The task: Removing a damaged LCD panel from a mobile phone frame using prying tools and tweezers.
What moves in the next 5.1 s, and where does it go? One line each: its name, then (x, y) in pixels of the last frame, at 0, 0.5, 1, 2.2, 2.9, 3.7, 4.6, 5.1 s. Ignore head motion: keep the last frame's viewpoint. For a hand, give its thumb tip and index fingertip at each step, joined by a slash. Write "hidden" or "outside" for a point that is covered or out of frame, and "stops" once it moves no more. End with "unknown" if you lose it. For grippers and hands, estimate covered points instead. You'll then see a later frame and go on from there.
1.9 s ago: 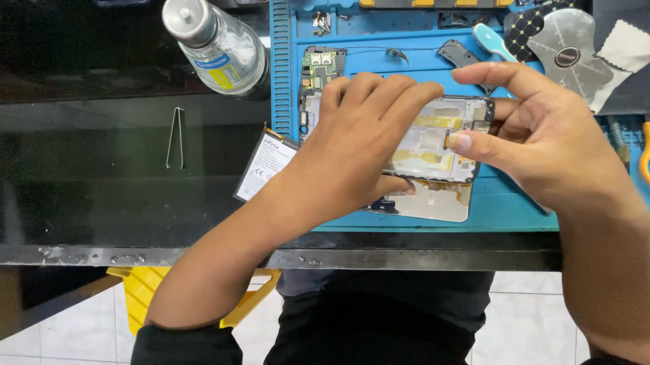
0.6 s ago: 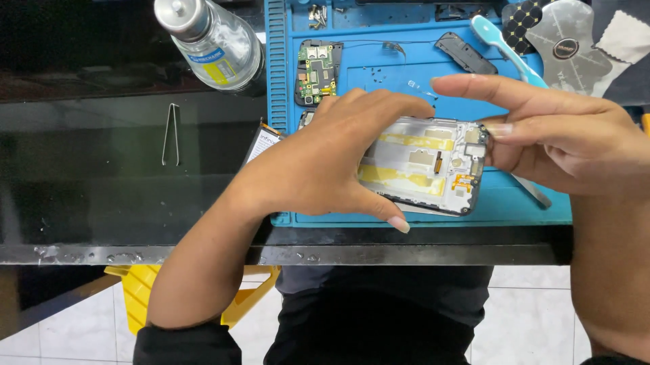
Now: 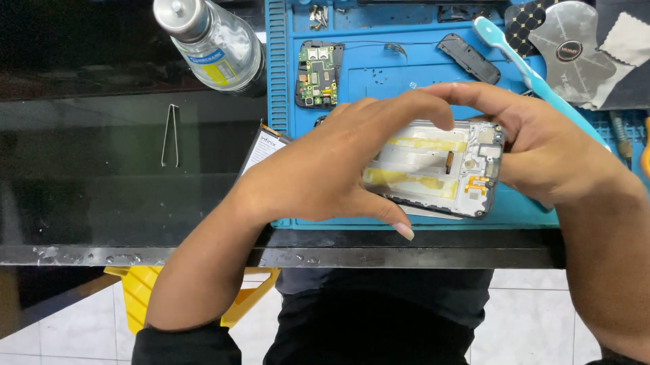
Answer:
phone mid-frame with silver plate: (408, 165) (424, 162) (427, 162) (425, 165) (426, 163) (423, 156) (422, 150) (418, 153)
left hand: (419, 238)/(446, 131) (426, 229)/(463, 151) (429, 231)/(465, 156) (432, 227)/(471, 156) (440, 230)/(467, 153) (438, 225)/(464, 134) (441, 219)/(456, 121) (438, 216)/(464, 135)
right hand: (458, 168)/(424, 94) (473, 175)/(429, 85) (471, 180)/(427, 86) (471, 173)/(434, 91) (476, 166)/(435, 91) (492, 172)/(441, 88) (483, 158)/(447, 80) (478, 153)/(446, 78)

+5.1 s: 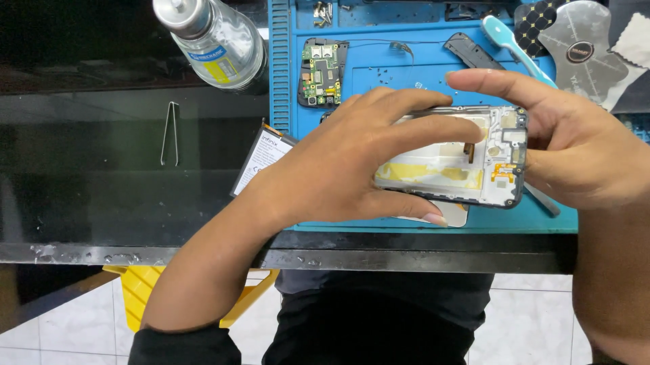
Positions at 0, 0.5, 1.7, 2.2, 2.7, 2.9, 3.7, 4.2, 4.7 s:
phone mid-frame with silver plate: (425, 154) (424, 152) (412, 150) (409, 150) (405, 160) (407, 166) (406, 169) (404, 174) (401, 181)
left hand: (445, 220)/(474, 137) (441, 215)/(460, 139) (460, 158)/(462, 151) (442, 154)/(443, 141) (455, 161)/(466, 163) (462, 174)/(467, 173) (458, 174)/(471, 182) (454, 169)/(479, 183) (437, 183)/(446, 188)
right hand: (486, 155)/(454, 77) (490, 148)/(460, 75) (493, 132)/(472, 73) (492, 135)/(480, 65) (482, 149)/(463, 80) (483, 172)/(458, 101) (481, 181)/(450, 128) (481, 185)/(447, 134) (477, 183)/(443, 141)

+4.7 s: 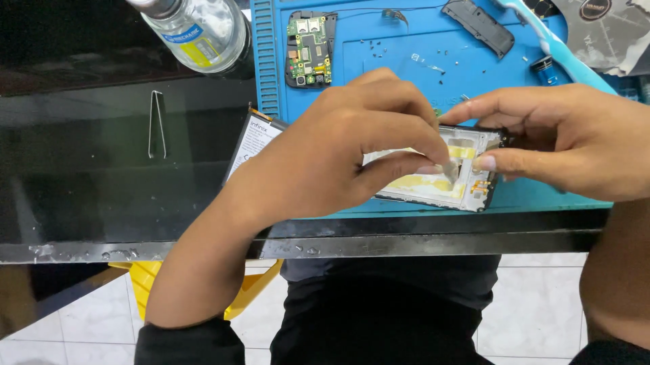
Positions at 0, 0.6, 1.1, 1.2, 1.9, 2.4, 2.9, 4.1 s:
phone mid-frame with silver plate: (401, 162) (395, 163) (392, 161) (390, 161) (387, 160) (397, 157) (408, 149) (391, 172)
left hand: (437, 162)/(446, 167) (413, 162)/(424, 165) (422, 149)/(428, 149) (426, 151)/(429, 151) (428, 154)/(428, 158) (433, 149)/(451, 136) (440, 150)/(456, 61) (362, 201)/(352, 143)
right hand: (482, 161)/(445, 117) (476, 164)/(444, 119) (472, 206)/(439, 96) (465, 223)/(439, 81) (435, 218)/(426, 77) (456, 214)/(461, 57) (487, 218)/(527, 29) (445, 214)/(436, 128)

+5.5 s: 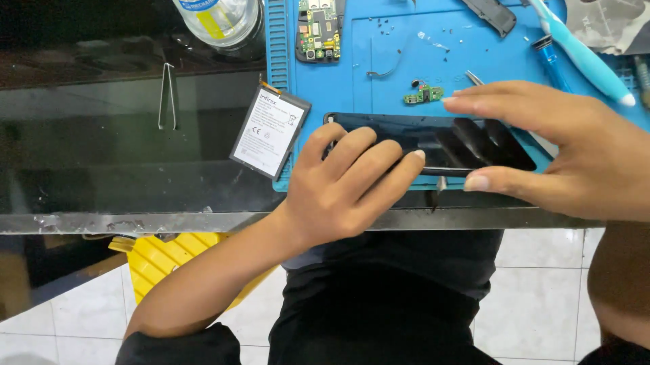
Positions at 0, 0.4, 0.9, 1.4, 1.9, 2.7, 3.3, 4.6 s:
phone mid-frame with silver plate: (421, 152) (407, 137) (402, 152) (410, 154) (415, 153) (364, 126) (360, 126) (355, 153)
LCD panel with orange flex cable: (432, 144) (428, 130) (418, 150) (425, 152) (431, 151) (421, 116) (580, 134) (569, 142)
left hand: (405, 154)/(413, 157) (413, 165)/(422, 165) (386, 219)/(347, 66) (394, 213)/(330, 55) (394, 209)/(321, 56) (390, 217)/(327, 22) (342, 205)/(278, 52) (345, 209)/(280, 115)
right hand: (479, 185)/(454, 102) (474, 203)/(468, 85) (460, 217)/(462, 118) (460, 214)/(477, 123) (467, 213)/(486, 125) (462, 221)/(484, 116) (503, 206)/(506, 94) (599, 144)/(611, 83)

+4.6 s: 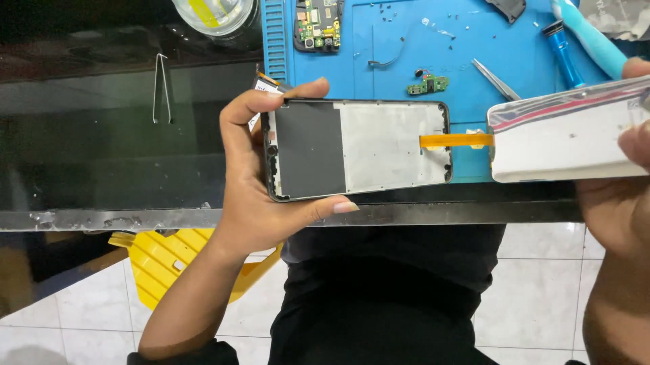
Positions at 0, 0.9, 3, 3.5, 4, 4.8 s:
phone mid-frame with silver plate: (357, 147) (376, 153) (395, 158) stops
LCD panel with orange flex cable: (579, 134) (581, 136) (575, 168) (570, 171) (565, 160) (556, 133)
long pointed steel tweezers: (503, 87) (503, 87) hidden (493, 6) (633, 74) outside
left hand: (349, 205)/(280, 108) (367, 197)/(329, 114) unknown
right hand: (610, 135)/(625, 71) (616, 155)/(635, 115) (628, 183)/(605, 196) (578, 187)/(598, 216) (577, 167)/(600, 198) (571, 150)/outside

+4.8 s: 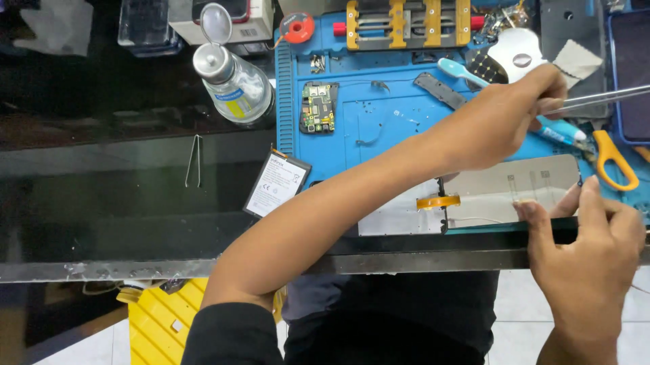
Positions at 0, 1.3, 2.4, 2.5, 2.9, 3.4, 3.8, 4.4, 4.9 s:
phone mid-frame with silver plate: (378, 215) (378, 215) (385, 200) (383, 201) (387, 203) (400, 202) (409, 203) stops
long pointed steel tweezers: (601, 97) (480, 176) (524, 214) (527, 213) (545, 210) (560, 212) (555, 214) (535, 219) (533, 220)
left hand: (520, 117)/(549, 110) (416, 180)/(421, 175) (360, 236)/(347, 187) (360, 236)/(348, 186) (364, 238)/(349, 184) (377, 235)/(362, 191) (386, 235)/(372, 186) (377, 238)/(360, 181) (378, 236)/(358, 180)
right hand: (525, 204)/(595, 176) (525, 204)/(583, 137) (486, 203)/(493, 194) (492, 198)/(501, 192) (514, 191)/(521, 190) (526, 194)/(531, 194) (523, 194)/(527, 195) (495, 194)/(516, 200) (492, 195)/(513, 199)

